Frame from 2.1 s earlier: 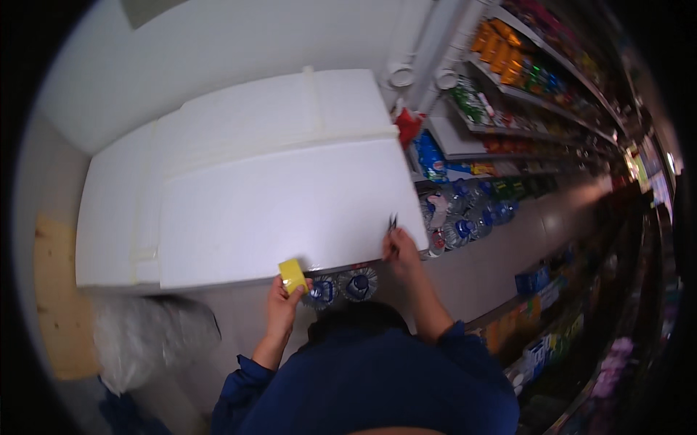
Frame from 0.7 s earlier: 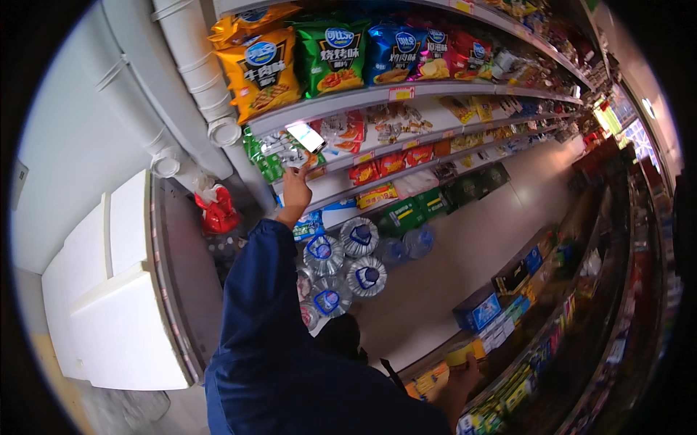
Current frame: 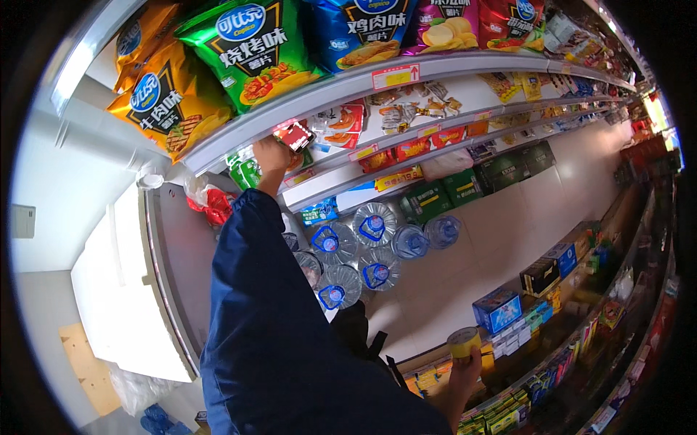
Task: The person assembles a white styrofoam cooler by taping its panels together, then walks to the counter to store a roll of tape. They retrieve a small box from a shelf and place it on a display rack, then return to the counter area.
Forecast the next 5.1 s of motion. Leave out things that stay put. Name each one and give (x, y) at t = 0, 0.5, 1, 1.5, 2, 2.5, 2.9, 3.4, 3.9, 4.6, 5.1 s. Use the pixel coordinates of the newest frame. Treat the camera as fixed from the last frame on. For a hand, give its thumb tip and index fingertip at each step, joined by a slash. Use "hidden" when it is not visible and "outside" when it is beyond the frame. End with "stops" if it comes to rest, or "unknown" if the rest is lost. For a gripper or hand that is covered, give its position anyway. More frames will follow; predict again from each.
yellow tape roll: (464, 343) (455, 335) (450, 326) (444, 331) (438, 327) (428, 337) (324, 374) (211, 395) (156, 392) stops
small metal snips: hidden hidden hidden hidden (456, 336) (450, 345) (345, 383) (226, 410) (195, 408) (164, 404) (163, 398)
blue and white paper strip: hidden hidden hidden hidden hidden (352, 239) (252, 369) hidden hidden hidden hidden
left hand: (277, 137)/(270, 124) (323, 147)/(322, 143) (321, 149)/(321, 142) (319, 150)/(328, 141) (318, 144)/(320, 135) (355, 247)/(363, 233) (261, 374)/(260, 364) (227, 405)/(224, 399) (175, 396)/(169, 392) (169, 395)/(163, 392) (171, 393)/(164, 390)
right hand: (477, 347)/(473, 350) (467, 340)/(469, 340) (460, 333)/(465, 335) (450, 334)/(451, 334) (440, 331)/(439, 330) (435, 341)/(435, 338) (330, 381)/(333, 379) (217, 410)/(215, 404) (161, 405)/(150, 400) (156, 396)/(151, 397) (156, 390)/(149, 391)

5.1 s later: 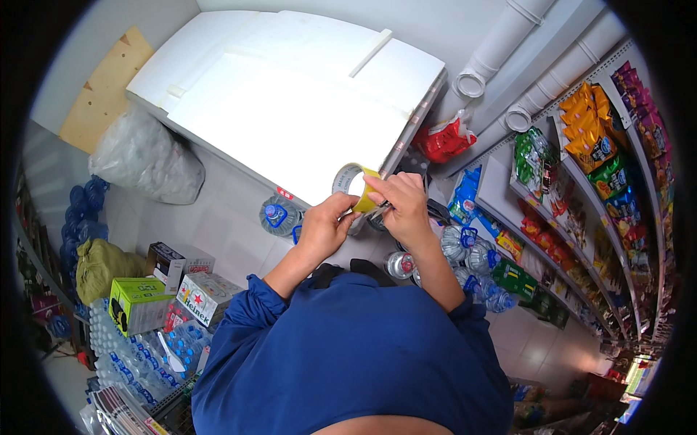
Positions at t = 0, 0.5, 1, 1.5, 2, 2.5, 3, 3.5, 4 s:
yellow tape roll: (357, 188) (360, 188) (359, 183) (365, 205) (352, 208) (355, 207) (359, 205) (360, 202) (362, 196)
small metal snips: (379, 211) (384, 215) (385, 192) (384, 188) (381, 178) (377, 179) stops
left hand: (356, 214)/(356, 202) (358, 215)/(361, 203) (363, 205)/(359, 199) (364, 208)/(355, 204) (361, 210)/(351, 210) (360, 211)/(352, 213) (362, 208)/(356, 210) (362, 205)/(359, 207) (362, 201)/(363, 195)
right hand: (376, 194)/(371, 184) (380, 197)/(379, 193) (392, 190)/(387, 180) (393, 193)/(387, 183) (385, 182)/(385, 175) (382, 183)/(380, 176) (383, 184)/(379, 176) (382, 184)/(378, 173) (382, 180)/(382, 158)

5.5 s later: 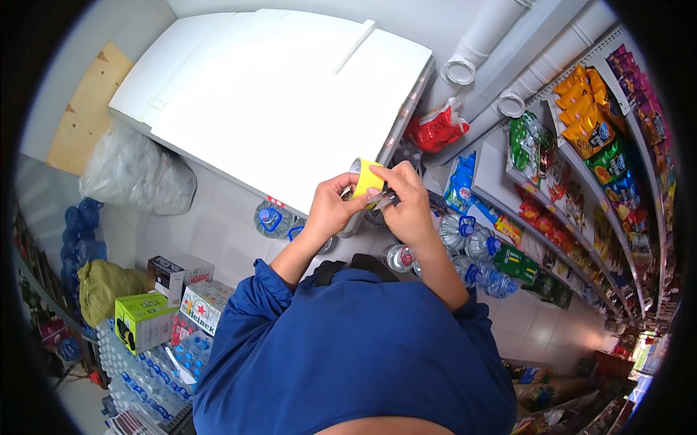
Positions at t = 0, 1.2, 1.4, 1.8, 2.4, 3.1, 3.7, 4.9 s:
yellow tape roll: (366, 179) (360, 178) (359, 179) (362, 178) (366, 190) (372, 205) (382, 214) (378, 222)
small metal snips: (386, 200) (375, 227) (372, 228) (370, 246) (420, 194) (432, 196) (433, 216) (430, 213)
blue and white paper strip: hidden (350, 196) (351, 198) (365, 192) (390, 182) (402, 188) (404, 195) (389, 202)
left hand: (374, 194)/(370, 185) (364, 198)/(353, 177) (366, 197)/(360, 181) (367, 192)/(361, 186) (372, 205)/(367, 193) (374, 215)/(370, 199) (382, 226)/(380, 210) (385, 224)/(383, 208)
right hand: (375, 189)/(376, 169) (369, 205)/(372, 200) (368, 207)/(371, 202) (371, 215)/(369, 198) (405, 187)/(408, 185) (410, 191)/(412, 186) (413, 202)/(414, 195) (400, 205)/(400, 208)

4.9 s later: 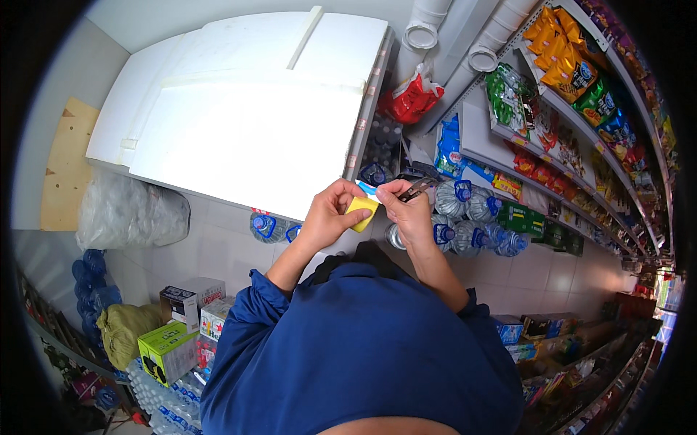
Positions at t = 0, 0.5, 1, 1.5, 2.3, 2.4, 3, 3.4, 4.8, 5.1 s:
yellow tape roll: (360, 212) (360, 210) (362, 207) (367, 209) (372, 213) (370, 214) (385, 222) (427, 234) (560, 325) (560, 312)
small metal snips: (413, 191) (410, 191) (409, 193) (401, 206) (413, 199) (401, 211) (413, 231) (449, 256) hidden hidden
blue and white paper strip: (368, 189) (366, 194) (367, 193) (372, 198) (376, 206) (375, 203) (376, 223) hidden hidden hidden
left hand: (368, 213)/(362, 197) (366, 212)/(360, 187) (369, 211)/(357, 166) (372, 214)/(359, 169) (374, 224)/(363, 174) (373, 223)/(363, 174) (383, 233)/(384, 190) (425, 208)/(432, 192) (508, 121)/(496, 116) (487, 97)/(488, 99)
right hand: (379, 190)/(381, 192) (376, 191)/(379, 194) (379, 190)/(377, 193) (371, 205)/(378, 190) (387, 194)/(384, 190) (382, 199)/(379, 195) (394, 228)/(397, 217) (441, 238)/(444, 245) (555, 336)/(554, 338) (559, 319)/(559, 321)

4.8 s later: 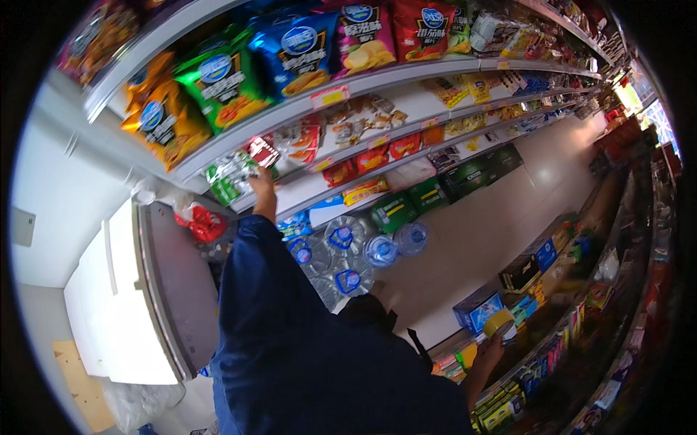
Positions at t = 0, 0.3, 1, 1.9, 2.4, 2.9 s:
yellow tape roll: (500, 325) (494, 307) (495, 272) (583, 242) (574, 284) (597, 235)
small metal snips: hidden hidden (509, 284) (586, 255) hidden hidden
smartphone: (262, 151) (281, 153) (284, 148) (591, 166) (623, 154) (629, 147)
left hand: (287, 159)/(278, 164) (261, 153)/(267, 151) (253, 156)/(258, 152) (537, 161)/(543, 163) (592, 150)/(597, 157) (605, 142)/(606, 147)
right hand: (496, 344)/(496, 347) (495, 317)/(497, 319) (496, 278)/(502, 282) (580, 249)/(582, 252) (576, 275)/(576, 276) (599, 238)/(598, 239)

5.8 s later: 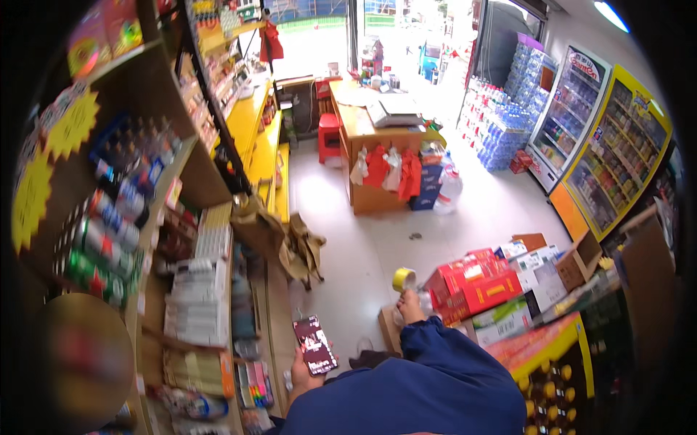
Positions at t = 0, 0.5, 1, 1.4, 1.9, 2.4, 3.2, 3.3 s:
yellow tape roll: (404, 279) (369, 199) (425, 156) (407, 116) (400, 126) (372, 114) (350, 131) (353, 132)
small metal snips: hidden (387, 200) (433, 163) (414, 120) (397, 126) (372, 110) (360, 129) (364, 130)
smartphone: (315, 345) (287, 203) (305, 145) (309, 114) (329, 95) (335, 90) stops
blue and white paper strip: hidden (368, 189) (428, 150) (410, 111) (407, 122) (379, 112) (352, 129) (355, 131)
left hand: (291, 347)/(311, 337) (270, 214)/(290, 209) (292, 151)/(307, 149) (297, 116)/(309, 117) (322, 94)/(331, 96) (327, 90)/(326, 92) (327, 160)/(333, 169) (328, 161)/(334, 169)
right hand: (394, 290)/(396, 292) (375, 205)/(379, 205) (424, 162)/(424, 163) (406, 118)/(408, 120) (396, 129)/(392, 130) (371, 113)/(374, 113) (354, 129)/(356, 131) (356, 131)/(358, 132)

